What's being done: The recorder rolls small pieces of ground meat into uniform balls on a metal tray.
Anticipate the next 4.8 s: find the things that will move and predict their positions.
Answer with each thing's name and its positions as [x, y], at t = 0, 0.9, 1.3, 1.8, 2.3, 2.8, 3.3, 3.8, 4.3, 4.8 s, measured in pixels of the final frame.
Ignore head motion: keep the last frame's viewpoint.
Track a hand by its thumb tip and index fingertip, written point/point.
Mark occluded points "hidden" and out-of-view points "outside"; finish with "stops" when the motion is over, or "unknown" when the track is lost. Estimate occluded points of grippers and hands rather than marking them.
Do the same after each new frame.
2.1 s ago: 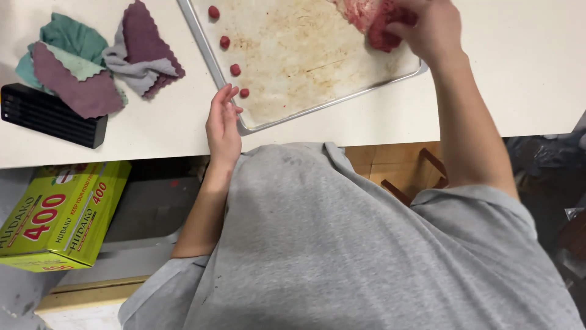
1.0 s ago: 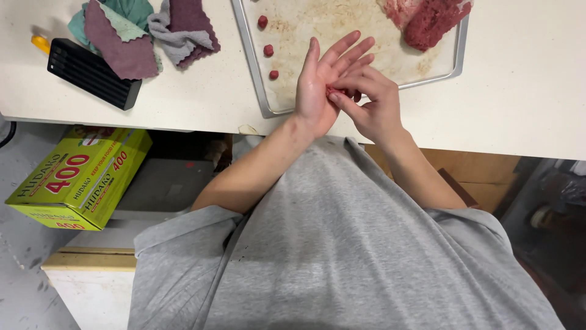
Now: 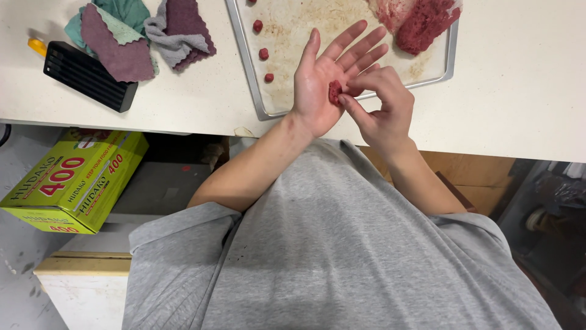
small ground meat ball: [335, 92] hidden hidden [333, 103] [324, 108] [334, 106] [328, 98] [330, 92] [332, 96] [343, 104]
left hand: [313, 32]/[366, 22] [319, 55]/[350, 25] [323, 54]/[358, 23] [291, 36]/[337, 3] [293, 28]/outside [289, 37]/[341, 19] [297, 38]/[348, 19] [305, 42]/[357, 34] [309, 43]/[354, 38] [319, 48]/[352, 45]
right hand: [340, 97]/[350, 82] [353, 120]/[338, 41] [353, 120]/[353, 47] [350, 125]/[350, 47] [352, 148]/[330, 70] [342, 118]/[339, 61] [335, 105]/[336, 92] [335, 98]/[337, 88] [336, 105]/[336, 95] [345, 106]/[342, 98]

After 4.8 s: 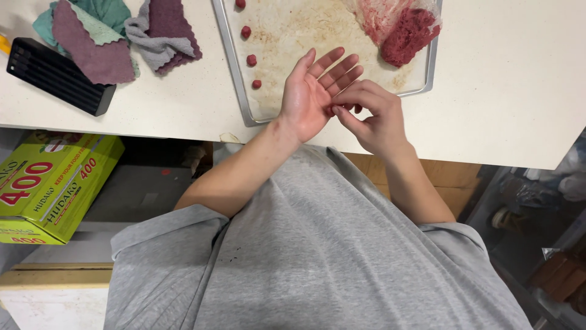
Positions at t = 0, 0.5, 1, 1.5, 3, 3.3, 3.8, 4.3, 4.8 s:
small ground meat ball: [333, 109] [320, 97] [312, 94] [308, 94] hidden hidden hidden hidden hidden
left hand: [310, 52]/[343, 51] [301, 56]/[329, 58] [291, 56]/[319, 57] [284, 56]/[314, 57] [313, 62]/[360, 45] [313, 62]/[366, 48] [296, 68]/[343, 44] [248, 66]/[294, 40] [197, 64]/[247, 41]
right hand: [336, 111]/[333, 103] [417, 49]/[414, 38] [411, 41]/[424, 41] [392, 63]/[417, 40] [348, 127]/[339, 45] [333, 167]/[328, 82] [326, 146]/[333, 62] [292, 179]/[289, 105] [246, 194]/[242, 121]

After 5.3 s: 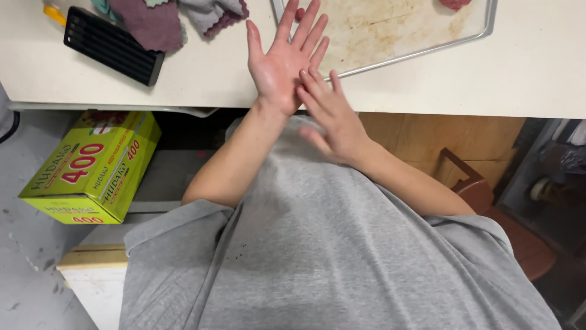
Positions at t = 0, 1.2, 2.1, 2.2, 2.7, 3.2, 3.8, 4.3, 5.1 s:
small ground meat ball: [299, 83] [315, 51] [315, 57] [313, 57] [312, 62] [312, 62] [312, 62] [312, 62] hidden
small ground meat ball: hidden hidden hidden hidden hidden hidden hidden [399, 60] [354, 44]
left hand: [245, 22]/outside [193, 52]/[230, 32] [196, 43]/[234, 26] [198, 43]/[235, 26] [212, 35]/[248, 22] [280, 23]/[314, 12] [317, 25]/[344, 8] [382, 6]/outside outside
right hand: [298, 133]/[298, 87] [316, 64]/[321, 47] [317, 63]/[318, 54] [316, 64]/[316, 54] [327, 64]/[337, 41] outside outside [405, 62]/[408, 50] [364, 65]/[362, 38]

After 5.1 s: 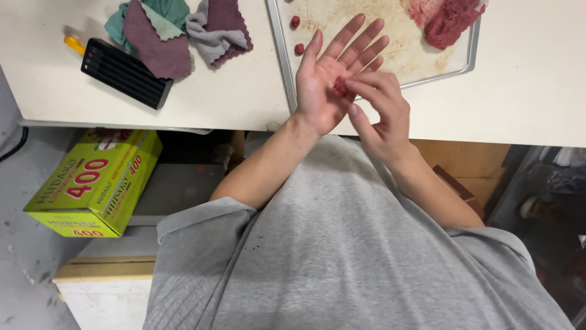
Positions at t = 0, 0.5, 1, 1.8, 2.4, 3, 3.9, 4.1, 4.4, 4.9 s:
small ground meat ball: [342, 86] [314, 85] [306, 94] [327, 99] [330, 92] [332, 85] [339, 100] [324, 93] [324, 88] [334, 87]
left hand: [316, 35]/[361, 21] [317, 38]/[350, 23] [304, 50]/[346, 49] [313, 41]/[359, 35] [308, 40]/[351, 27] [314, 47]/[366, 54] [343, 81]/[362, 54] [330, 71]/[355, 52] [314, 52]/[355, 45] [319, 48]/[359, 42]
right hand: [350, 104]/[348, 84] [321, 95]/[330, 84] [309, 92]/[315, 84] [320, 113]/[321, 57] [335, 114]/[354, 25] [337, 110]/[374, 67] [341, 97]/[366, 71] [347, 105]/[363, 79] [346, 137]/[381, 79] [338, 141]/[364, 82]

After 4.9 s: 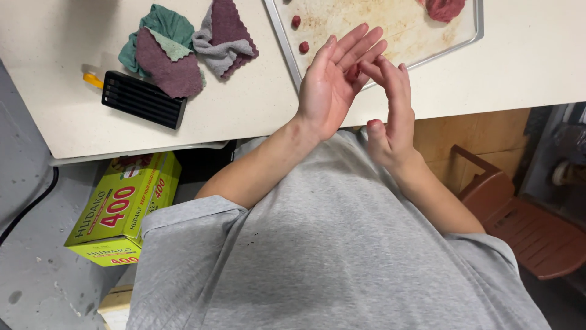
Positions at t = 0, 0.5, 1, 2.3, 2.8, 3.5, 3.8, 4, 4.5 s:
small ground meat ball: [353, 72] [348, 68] [348, 70] [362, 68] [394, 68] [422, 57] [435, 53] [432, 59] [426, 74]
left hand: [331, 38]/[368, 24] [334, 41]/[366, 26] [325, 40]/[357, 20] [338, 33]/[372, 12] [375, 34]/[407, 13] [386, 6]/outside [396, 3]/outside [373, 2]/outside [362, 3]/outside
right hand: [368, 121]/[383, 60] [372, 113]/[389, 59] [367, 126]/[373, 62] [362, 114]/[372, 57] [427, 69]/[428, 50] [443, 65]/[440, 1] [465, 69]/outside [453, 128]/[434, 43] [447, 141]/[429, 74]

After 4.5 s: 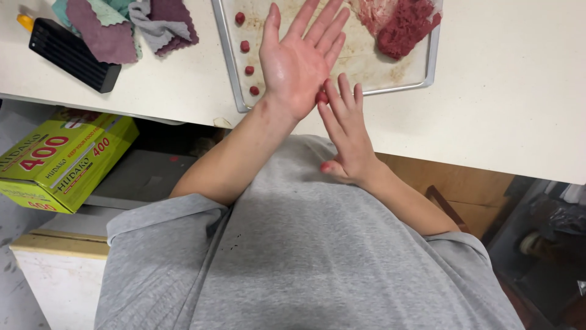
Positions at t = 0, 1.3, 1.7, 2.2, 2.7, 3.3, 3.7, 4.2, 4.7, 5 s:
small ground meat ball: [322, 96] [374, 116] [351, 105] hidden hidden hidden outside outside outside outside
left hand: [272, 8]/outside [344, 58]/[393, 66] [334, 59]/[377, 58] [274, 32]/[316, 18] outside outside outside outside stops
right hand: [322, 167]/[322, 97] [376, 116]/[416, 59] [355, 111]/[399, 57] [292, 78]/[289, 20] [225, 96]/[243, 29] [242, 41]/[226, 5] outside outside outside outside

